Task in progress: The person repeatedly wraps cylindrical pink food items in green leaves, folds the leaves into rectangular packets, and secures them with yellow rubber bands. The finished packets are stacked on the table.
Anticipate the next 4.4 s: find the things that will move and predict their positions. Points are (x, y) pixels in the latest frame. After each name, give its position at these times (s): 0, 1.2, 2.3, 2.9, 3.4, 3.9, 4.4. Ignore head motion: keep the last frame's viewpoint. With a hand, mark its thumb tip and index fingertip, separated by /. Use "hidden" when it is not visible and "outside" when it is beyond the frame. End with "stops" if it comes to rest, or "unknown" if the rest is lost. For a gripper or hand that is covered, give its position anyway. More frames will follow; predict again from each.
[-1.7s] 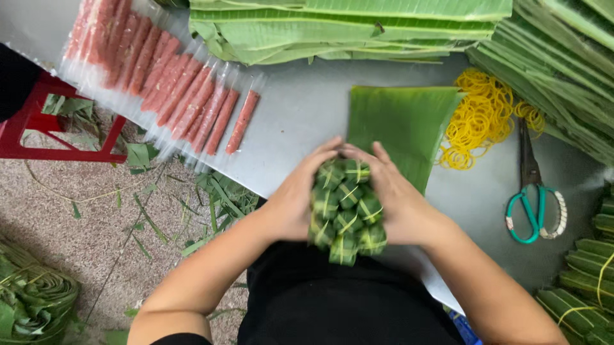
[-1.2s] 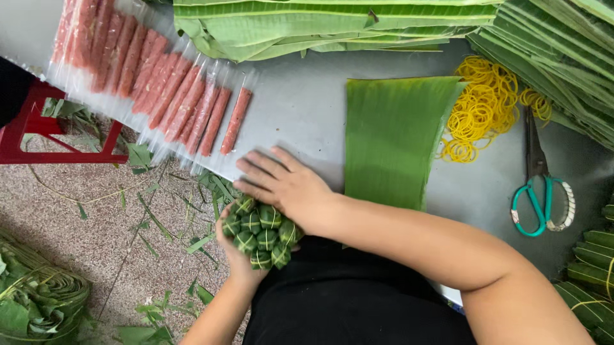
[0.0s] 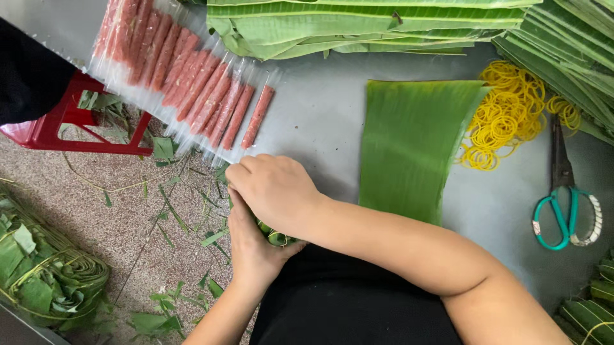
bundle of green leaf packets: (272, 228) (274, 214) (298, 132) (264, 81) (267, 87) stops
large pale banana leaf (inner wrap): outside outside outside outside (417, 55) (352, 87) (577, 44)
thin banana leaf edge strip: hidden hidden hidden hidden (595, 99) (564, 154) (459, 142)
left hand: (307, 239)/(230, 187) (306, 236)/(241, 201) (322, 165)/(273, 104) (285, 110)/(218, 73) (306, 128)/(326, 90) (301, 109)/(321, 95) (82, 91)/(100, 87)
right hand: (239, 190)/(243, 182) (286, 166)/(289, 168) (323, 165)/(327, 106) (405, 15)/outside (426, 129)/(428, 96) (412, 160)/(409, 144) (537, 118)/(504, 147)

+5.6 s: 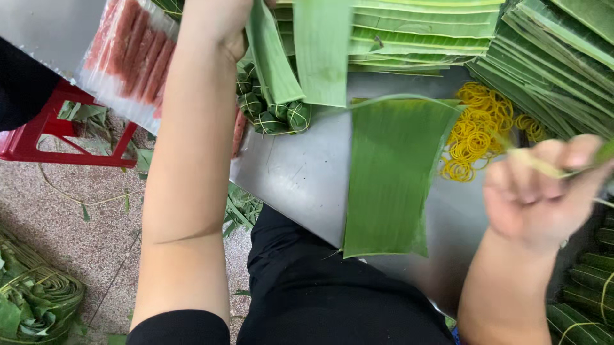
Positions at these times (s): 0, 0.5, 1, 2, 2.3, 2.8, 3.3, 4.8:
large pale banana leaf (inner wrap): (602, 153) (248, 85) (113, 163) (337, 222) (363, 208) (357, 223) (428, 148) (395, 162)
thin banana leaf edge strip: (460, 110) (454, 162) (426, 214) hidden hidden hidden hidden hidden
pink meat stick in clear plastic: (238, 134) (238, 134) (238, 134) (238, 134) (238, 134) (238, 134) (243, 122) (396, 191)
right hand: (605, 164)/(565, 182) (348, 196)/(363, 211) (505, 154)/(473, 194) (361, 211)/(340, 202) (357, 175)/(371, 154) (373, 191)/(383, 193) (438, 191)/(437, 179) (393, 202)/(405, 199)

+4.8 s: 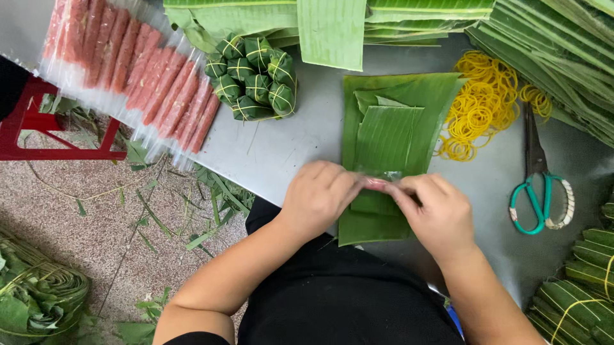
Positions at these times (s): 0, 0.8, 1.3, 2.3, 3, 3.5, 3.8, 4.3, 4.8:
large pale banana leaf (inner wrap): (386, 149) (387, 146) (382, 154) (385, 155) (353, 146) (357, 145) hidden hidden hidden
dark green banana leaf wrapper: (389, 163) (389, 163) (389, 163) (388, 185) (357, 178) (357, 166) (351, 148) (348, 128) (351, 121)
left hand: (364, 186)/(355, 177) (367, 193)/(366, 174) (357, 245)/(363, 230) (374, 195)/(376, 169) (348, 203)/(344, 188) (349, 184)/(346, 167) (346, 160)/(340, 146) (339, 142)/(341, 115) (349, 138)/(342, 97)
right hand: (386, 190)/(397, 186) (389, 193)/(392, 175) (385, 181)/(381, 160) (429, 186)/(429, 172) (364, 206)/(360, 183) (362, 184)/(359, 163) (358, 159)/(360, 145) (364, 145)/(357, 120) (371, 137)/(367, 105)

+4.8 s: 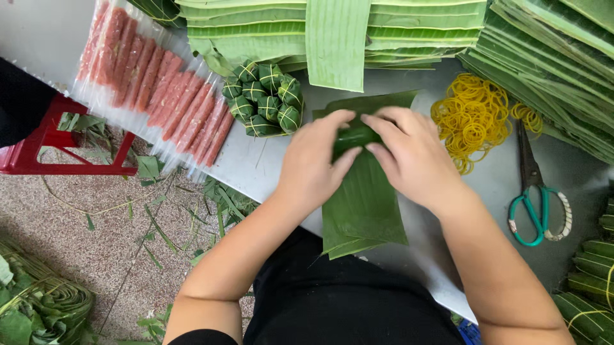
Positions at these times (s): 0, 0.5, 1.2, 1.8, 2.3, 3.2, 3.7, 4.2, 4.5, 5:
dark green banana leaf wrapper: (355, 135) (353, 174) (370, 204) (383, 214) (380, 209) (385, 215) (388, 215) (393, 219) (395, 231) (383, 225)
yellow rubber band: hidden hidden hidden hidden hidden (436, 159) (410, 172) (398, 188) (398, 186) (414, 183)
left hand: (354, 151)/(347, 113) (361, 196)/(363, 162) (363, 242)/(358, 162) (371, 216)/(383, 198) (372, 252)/(371, 175) (387, 252)/(379, 180) (382, 257)/(382, 172) (375, 240)/(389, 194) (382, 243)/(392, 202) (384, 269)/(369, 176)
right hand: (374, 151)/(370, 121) (369, 201)/(376, 153) (373, 236)/(371, 184) (374, 220)/(371, 208) (395, 209)/(392, 177) (429, 154)/(439, 145) (419, 178)/(420, 171) (403, 210)/(399, 197) (399, 222)/(399, 207) (422, 183)/(417, 166)

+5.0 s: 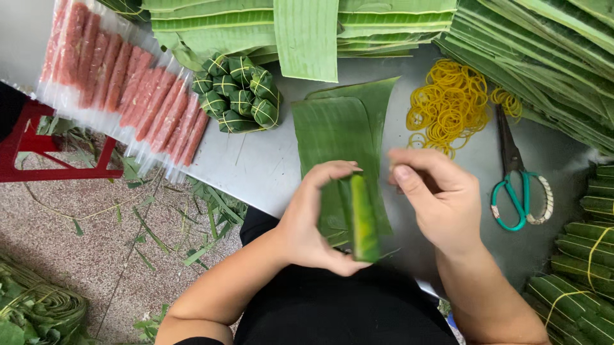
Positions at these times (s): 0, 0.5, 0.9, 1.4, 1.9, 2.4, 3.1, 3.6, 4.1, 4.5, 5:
dark green banana leaf wrapper: (361, 217) (323, 204) (307, 178) (291, 194) (325, 211) (326, 202) (343, 224) (334, 190) (328, 211) (331, 179) (336, 242)
yellow rubber band: (391, 172) (349, 170) hidden hidden hidden hidden hidden hidden hidden hidden hidden
yellow rubber band: hidden hidden hidden hidden (427, 122) (362, 178) (376, 183) (326, 190) (365, 178) (358, 199) (354, 245)
left hand: (366, 261)/(346, 168) (313, 255)/(340, 163) (313, 218)/(302, 137) (283, 241)/(287, 149) (320, 256)/(321, 167) (316, 253)/(330, 155) (339, 278)/(351, 178) (328, 235)/(341, 152) (351, 231)/(302, 195) (342, 217)/(302, 142) (320, 288)/(342, 196)
right hand: (399, 172)/(394, 155) (370, 188)/(365, 190) (389, 175)/(387, 170) (419, 129)/(426, 123) (433, 124)/(436, 120) (379, 182)/(380, 175) (384, 176)/(379, 185) (341, 232)/(353, 229) (383, 188)/(354, 157) (354, 216)/(342, 182) (365, 203)/(340, 195)

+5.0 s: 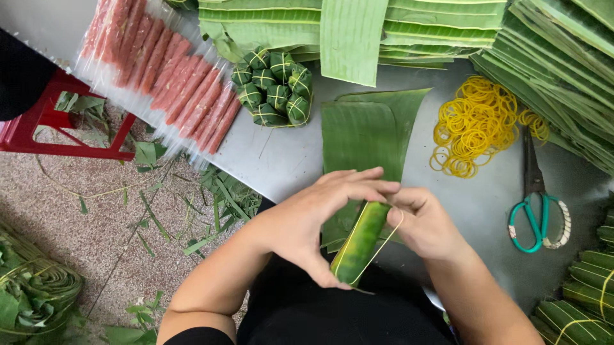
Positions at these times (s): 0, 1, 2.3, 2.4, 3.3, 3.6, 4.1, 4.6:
bundle of green leaf packets: (272, 88) (284, 99) (295, 130) (292, 132) (63, 2) hidden hidden hidden
dark green banana leaf wrapper: (360, 242) (314, 93) hidden hidden hidden hidden hidden hidden
left hand: (343, 286)/(377, 197) (273, 155)/(268, 135) (295, 162)/(271, 145) (302, 165)/(269, 146) (181, 81)/(97, 5) (179, 46)/outside (152, 35)/outside (126, 21)/outside
right hand: (391, 207)/(364, 197) (293, 143)/(278, 107) (314, 172)/(297, 97) (315, 172)/(294, 100) (323, 161)/(342, 96) (322, 160)/(337, 100) (323, 158)/(332, 104) (322, 157)/(323, 111)

